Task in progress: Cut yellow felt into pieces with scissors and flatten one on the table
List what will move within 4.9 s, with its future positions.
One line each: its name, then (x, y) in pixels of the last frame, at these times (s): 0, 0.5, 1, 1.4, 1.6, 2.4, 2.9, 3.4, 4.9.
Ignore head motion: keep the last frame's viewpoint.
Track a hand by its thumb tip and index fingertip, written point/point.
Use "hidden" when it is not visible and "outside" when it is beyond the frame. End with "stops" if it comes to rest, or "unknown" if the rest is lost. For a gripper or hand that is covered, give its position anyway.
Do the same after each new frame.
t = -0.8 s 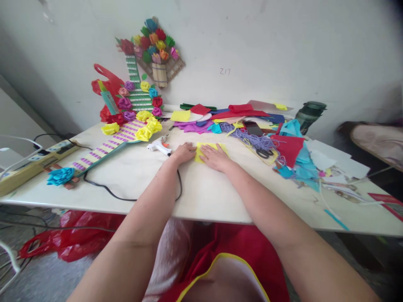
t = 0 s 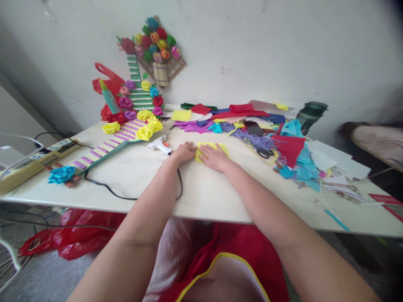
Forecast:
left hand: (195, 153)/(197, 148) (196, 153)/(198, 148) (195, 153)/(198, 150) (195, 153)/(198, 149) (196, 153)/(199, 149) (193, 152)/(195, 145) (193, 153)/(196, 146) (193, 154)/(195, 145) (207, 148)/(208, 143)

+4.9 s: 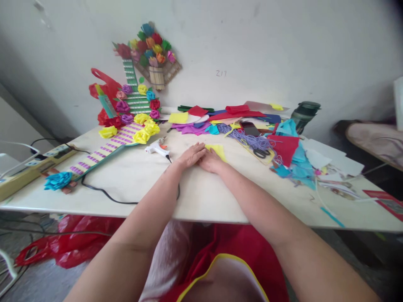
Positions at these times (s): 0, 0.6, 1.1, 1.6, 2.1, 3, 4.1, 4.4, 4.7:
left hand: (204, 150)/(204, 145) (205, 158)/(209, 154) (210, 159)/(208, 150) (212, 160)/(209, 151) unknown
right hand: (194, 159)/(193, 148) (210, 154)/(209, 147) (211, 151)/(210, 145) (213, 152)/(210, 146) (214, 156)/(211, 149) (217, 143)/(217, 136) (202, 150)/(207, 144) (204, 152)/(207, 146) (206, 155)/(206, 148)

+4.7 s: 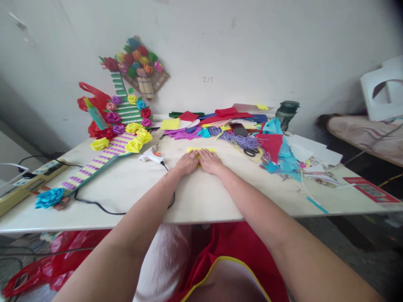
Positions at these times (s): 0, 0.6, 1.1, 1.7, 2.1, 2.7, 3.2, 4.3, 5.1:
left hand: (197, 160)/(198, 152) (203, 153)/(201, 151) (201, 158)/(200, 152) stops
right hand: (199, 159)/(199, 151) (199, 160)/(199, 151) (199, 158)/(200, 151) (206, 158)/(202, 154) (209, 167)/(205, 162) (215, 167)/(209, 166) (214, 165)/(210, 167) (212, 163)/(210, 165) (211, 162)/(209, 163)

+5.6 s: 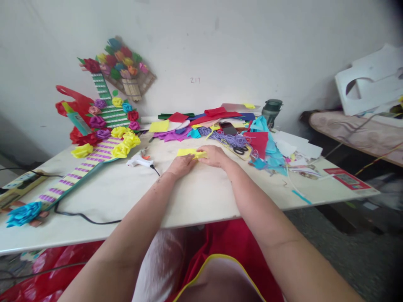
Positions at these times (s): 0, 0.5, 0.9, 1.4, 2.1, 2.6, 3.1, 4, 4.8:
left hand: (195, 160)/(195, 159) (183, 146)/(189, 149) (178, 145)/(185, 143) (179, 146)/(188, 144) (182, 147)/(190, 146) (182, 147)/(184, 146) (182, 148)/(178, 153) (180, 151)/(179, 151) (175, 152)/(173, 147)
right hand: (201, 159)/(197, 152) (203, 148)/(207, 135) (204, 139)/(196, 145) (200, 144)/(202, 150) (201, 144)/(207, 152) (199, 148)/(204, 155) (199, 150)/(202, 156) (202, 152)/(202, 148) (190, 162)/(192, 153)

